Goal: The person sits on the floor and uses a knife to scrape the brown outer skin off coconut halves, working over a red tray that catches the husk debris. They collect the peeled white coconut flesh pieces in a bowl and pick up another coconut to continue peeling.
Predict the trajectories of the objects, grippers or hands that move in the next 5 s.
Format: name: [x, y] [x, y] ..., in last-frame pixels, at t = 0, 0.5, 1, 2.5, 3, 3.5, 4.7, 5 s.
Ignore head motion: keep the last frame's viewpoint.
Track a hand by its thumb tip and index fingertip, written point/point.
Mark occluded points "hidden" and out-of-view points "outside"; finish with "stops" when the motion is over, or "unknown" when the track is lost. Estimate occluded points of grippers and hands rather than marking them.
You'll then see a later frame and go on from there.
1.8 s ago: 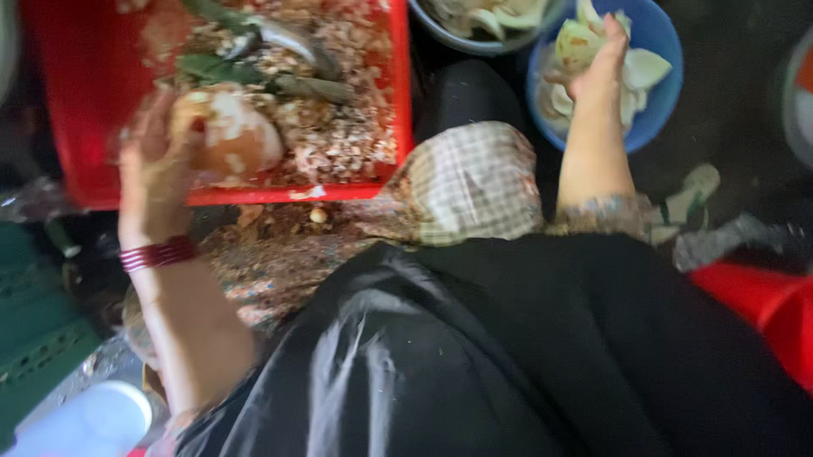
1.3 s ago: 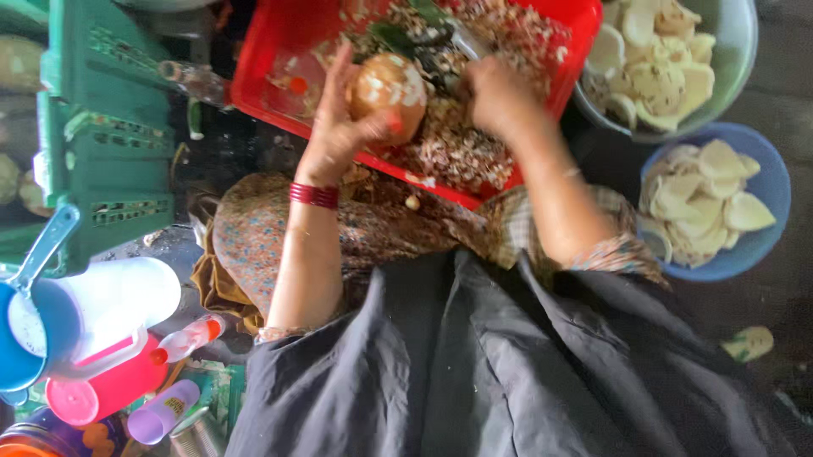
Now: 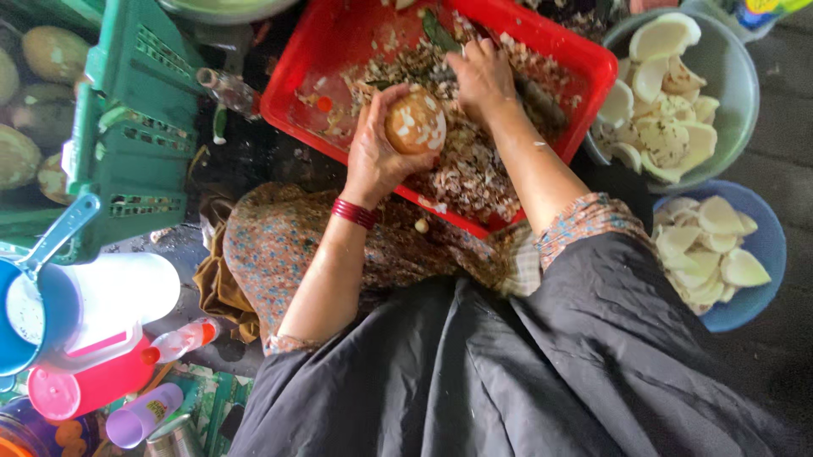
small dark-handled peeling knife: [438, 74] [486, 81] [472, 54] [459, 89] [409, 118] [443, 79] [388, 118] [455, 78]
left hand: [436, 158]/[405, 91] [380, 49]/[369, 20] [443, 111]/[386, 31] [428, 153]/[406, 89] [433, 141]/[406, 84] [428, 155]/[406, 91] [426, 135]/[406, 95] [422, 157]/[398, 83]
right hand: [462, 82]/[457, 62] [490, 76]/[488, 84] [465, 102]/[463, 77] [443, 100]/[444, 92] [435, 118]/[440, 102] [439, 109]/[431, 115] [432, 118]/[436, 119] [445, 107]/[437, 116]

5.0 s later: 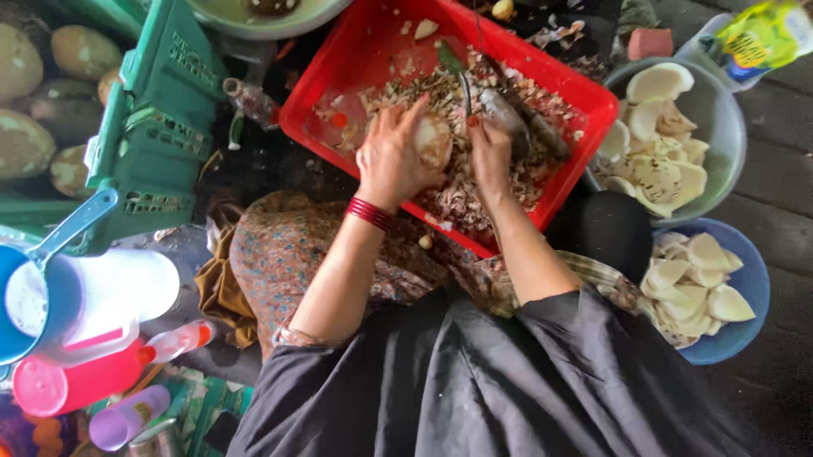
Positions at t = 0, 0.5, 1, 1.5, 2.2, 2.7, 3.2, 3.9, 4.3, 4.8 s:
small dark-handled peeling knife: [466, 99] [423, 134] [480, 95] [435, 115] [443, 107] [449, 102] [443, 86] [447, 94] [446, 80] [453, 84]
left hand: [434, 171]/[418, 99] [440, 156]/[422, 102] [441, 176]/[437, 106] [439, 157]/[423, 92] [436, 153]/[415, 103] [434, 171]/[423, 107] [438, 162]/[419, 103] [440, 155]/[425, 104] [439, 154]/[425, 99] [448, 160]/[423, 104]
right hand: [458, 125]/[449, 133] [429, 142]/[429, 132] [457, 120]/[449, 111] [453, 125]/[451, 119] [444, 130]/[445, 126] [451, 121]/[439, 124] [446, 114]/[440, 115] [452, 122]/[447, 124] [449, 122]/[441, 116] [457, 114]/[447, 115]

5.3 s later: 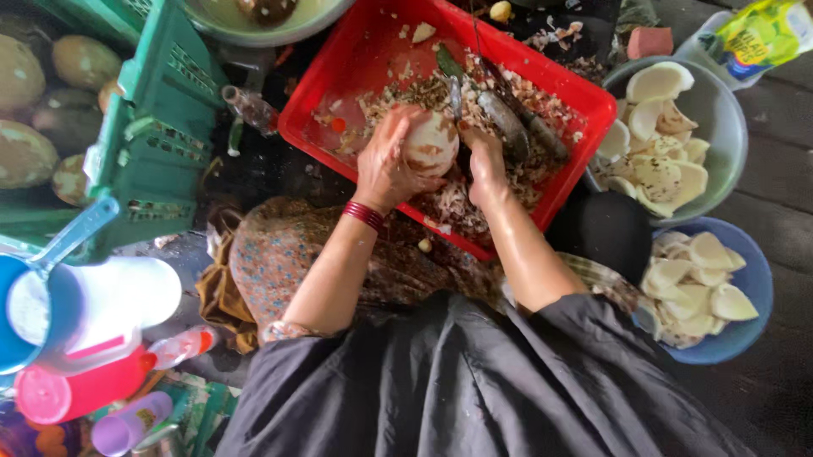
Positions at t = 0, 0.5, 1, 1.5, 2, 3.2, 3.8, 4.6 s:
small dark-handled peeling knife: [456, 104] [442, 115] [434, 87] [454, 124] hidden [444, 96] [452, 100] [437, 111]
left hand: [441, 179]/[425, 113] [443, 155]/[427, 107] [440, 166]/[427, 110] [439, 168]/[408, 102] [442, 169]/[428, 109] [435, 163]/[434, 110] [437, 174]/[397, 99] [440, 168]/[419, 102]
right hand: [457, 127]/[443, 125] [449, 122]/[445, 119] [451, 124]/[451, 118] [458, 118]/[453, 117] [431, 130]/[431, 117] [450, 126]/[447, 126] [458, 118]/[443, 117] [449, 121]/[442, 121]

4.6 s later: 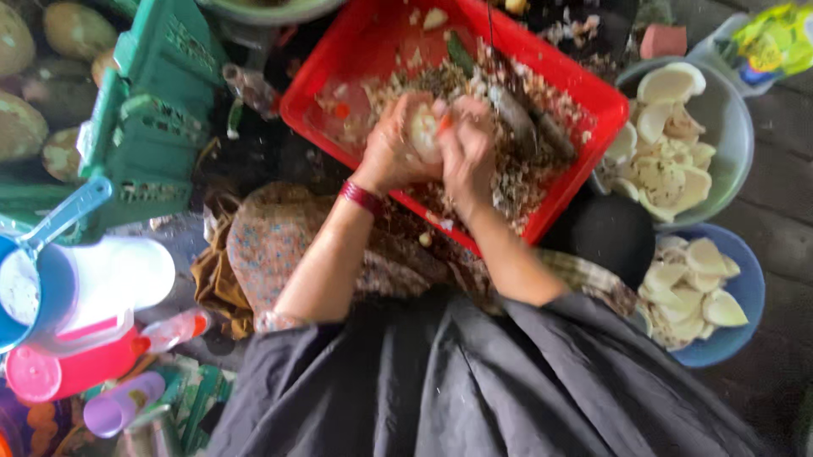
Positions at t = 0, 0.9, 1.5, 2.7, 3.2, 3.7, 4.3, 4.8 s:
small dark-handled peeling knife: [445, 107] [456, 105] [461, 99] [454, 80] [416, 118] [460, 97] [441, 74] [453, 105]
left hand: [444, 166]/[427, 96] [452, 160]/[437, 105] [446, 165]/[433, 103] [449, 161]/[434, 99] [447, 155]/[429, 96] [450, 166]/[430, 109] [450, 164]/[431, 105] [438, 169]/[441, 109]

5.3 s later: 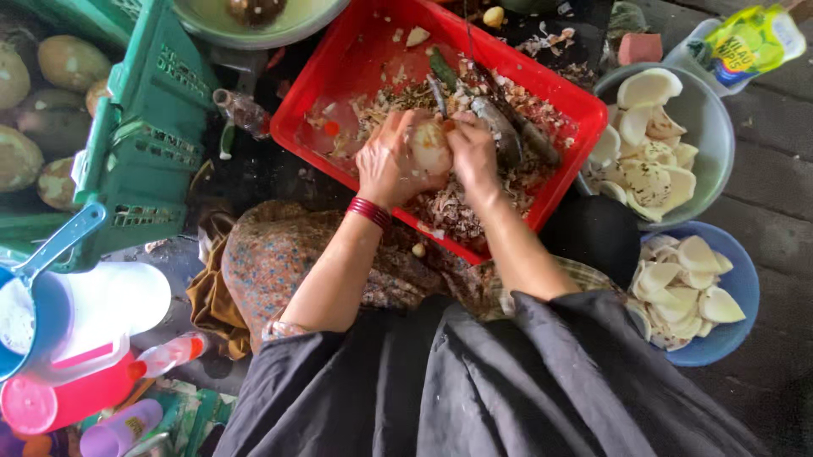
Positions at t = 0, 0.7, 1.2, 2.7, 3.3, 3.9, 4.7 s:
small dark-handled peeling knife: [440, 100] [421, 98] [459, 95] [430, 94] [434, 101] [457, 99] [432, 101]
left hand: [439, 173]/[421, 117] [441, 175]/[422, 114] [443, 173]/[415, 120] [427, 146]/[415, 100] [439, 165]/[423, 116] [440, 179]/[406, 117] [432, 165]/[418, 116]
right hand: [442, 130]/[432, 135] [429, 124]/[432, 117] [457, 118]/[450, 124] [441, 128]/[431, 123] [439, 129]/[432, 132] [453, 121]/[436, 114] [440, 125]/[436, 120]

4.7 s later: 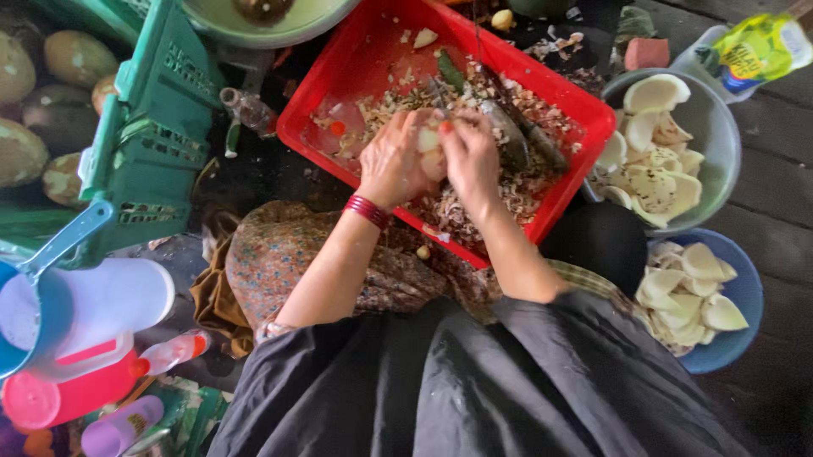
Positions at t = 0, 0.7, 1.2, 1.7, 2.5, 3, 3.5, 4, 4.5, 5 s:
whole shelled coconut: [426, 147] [427, 141] [420, 146] [430, 141] [428, 141] [434, 147] [435, 143] [374, 116] [373, 116] [394, 127]
small dark-handled peeling knife: [440, 102] [450, 94] [415, 126] [469, 94] [428, 103] [466, 102] [445, 89] [459, 168] stops
long knife with gray handle: [525, 122] [525, 122] [525, 122] [525, 122] [525, 122] [525, 122] [525, 122] [525, 122] [528, 123] [473, 128]
left hand: [439, 165]/[425, 116] [441, 159]/[429, 104] [430, 152]/[419, 105] [444, 158]/[407, 105] [451, 161]/[424, 113] [453, 169]/[427, 118] [452, 172]/[420, 110] [332, 115]/[356, 96] [320, 120]/[365, 93] [343, 115]/[387, 93]
right hand: [447, 125]/[443, 121] [454, 134]/[446, 127] [454, 135]/[452, 123] [469, 120]/[456, 111] [441, 128]/[436, 113] [457, 120]/[449, 116] [459, 134]/[452, 135] [505, 116]/[511, 110] [550, 138]/[550, 133] [495, 172]/[501, 145]

